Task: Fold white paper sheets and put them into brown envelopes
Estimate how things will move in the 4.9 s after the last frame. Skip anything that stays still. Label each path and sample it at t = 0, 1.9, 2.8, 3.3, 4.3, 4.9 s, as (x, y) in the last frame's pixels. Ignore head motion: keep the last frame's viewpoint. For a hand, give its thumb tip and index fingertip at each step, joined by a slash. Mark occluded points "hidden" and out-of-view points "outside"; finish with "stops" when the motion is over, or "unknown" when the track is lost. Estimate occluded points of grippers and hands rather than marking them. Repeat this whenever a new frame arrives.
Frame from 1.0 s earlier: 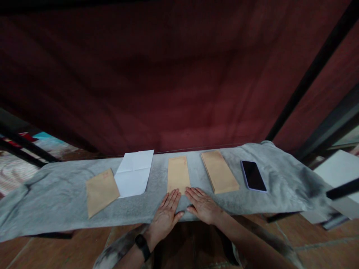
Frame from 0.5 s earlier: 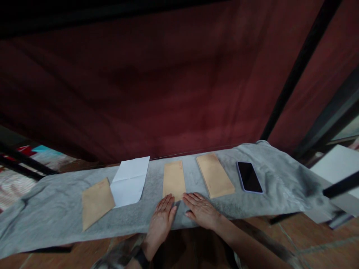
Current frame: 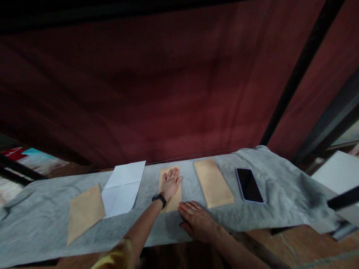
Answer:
brown envelope: (171, 189) hidden (210, 180) (213, 183) stops
white paper sheet: (123, 187) (123, 187) (123, 187) (123, 187) (140, 197) (159, 190)
right hand: (181, 227)/(177, 210) (186, 223)/(178, 211) (189, 233)/(183, 231) unknown

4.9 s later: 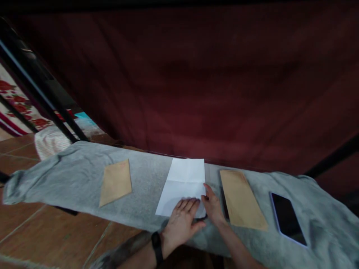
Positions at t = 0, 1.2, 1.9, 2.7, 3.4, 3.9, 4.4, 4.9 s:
left hand: (203, 223)/(200, 205) (189, 201)/(188, 187) (181, 196)/(178, 184) (170, 190)/(171, 181) (175, 182)/(177, 174) (186, 177)/(189, 170) (182, 175)/(179, 167) (184, 184)/(186, 174)
right hand: (204, 198)/(202, 185) (208, 195)/(206, 189) (194, 196)/(198, 184) (209, 197)/(209, 189) (204, 184)/(204, 179) (190, 176)/(191, 171) (194, 179)/(198, 171) (191, 185)/(194, 176)

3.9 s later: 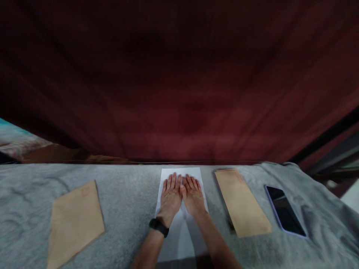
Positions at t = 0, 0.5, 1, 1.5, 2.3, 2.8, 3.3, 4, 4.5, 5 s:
left hand: (179, 188)/(180, 177) (173, 186)/(168, 176) (177, 198)/(178, 184) (179, 213)/(177, 196) (179, 230)/(178, 207) (182, 240)/(184, 217) (176, 246)/(169, 216) (178, 209)/(178, 194) (184, 188)/(186, 177) (170, 185)/(169, 174)
right hand: (183, 186)/(182, 178) (188, 188)/(191, 176) (186, 198)/(188, 185) (190, 214)/(189, 198) (195, 222)/(197, 202) (187, 239)/(188, 216) (200, 239)/(200, 215) (198, 212)/(193, 208) (188, 195)/(188, 184) (195, 192)/(196, 180)

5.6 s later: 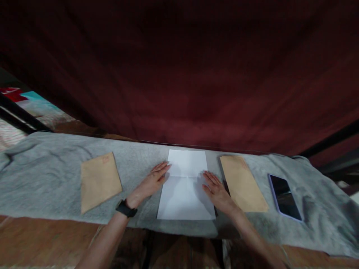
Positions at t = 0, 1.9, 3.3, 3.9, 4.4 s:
white paper sheet: (187, 180) (187, 171) (187, 176) stops
left hand: (165, 177)/(172, 168) (164, 188)/(172, 181) (171, 179)/(175, 170) (185, 176)/(188, 166) (181, 172)/(179, 162)

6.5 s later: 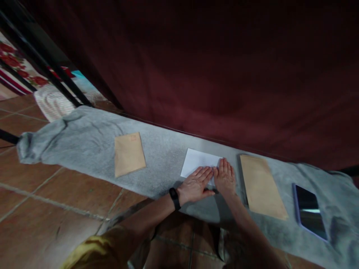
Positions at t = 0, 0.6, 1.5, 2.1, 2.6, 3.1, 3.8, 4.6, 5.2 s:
white paper sheet: (206, 167) (205, 167) (203, 167) (202, 166) (201, 156) (196, 164) (193, 166) stops
left hand: (214, 194)/(214, 173) (213, 207)/(214, 184) (201, 197)/(207, 180) unknown
right hand: (216, 169)/(221, 159) (213, 168)/(214, 159) (203, 161)/(205, 152) (212, 161)/(216, 153) (217, 159)/(220, 151) (214, 178)/(207, 165) (210, 170)/(206, 169) (200, 171)/(198, 161) (195, 171)/(200, 161)

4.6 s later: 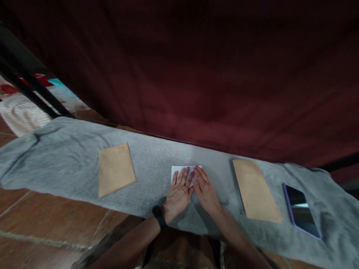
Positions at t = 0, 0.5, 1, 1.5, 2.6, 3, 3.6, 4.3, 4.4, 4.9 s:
white paper sheet: (186, 177) (187, 177) (188, 178) (187, 177) (193, 166) (192, 179) stops
left hand: (192, 187)/(194, 173) (183, 181)/(180, 168) (183, 184)/(176, 169) (193, 190)/(193, 180) (189, 178)/(185, 173) (178, 183)/(177, 171) (199, 187)/(198, 173) (189, 184)/(184, 169) stops
right hand: (195, 181)/(192, 170) (190, 181)/(194, 169) (200, 182)/(202, 169) (204, 177)/(201, 171) (208, 173)/(206, 172) (205, 183)/(204, 183) (207, 180)/(207, 173) (197, 185)/(200, 172) (198, 185)/(202, 172) (197, 196)/(197, 180)

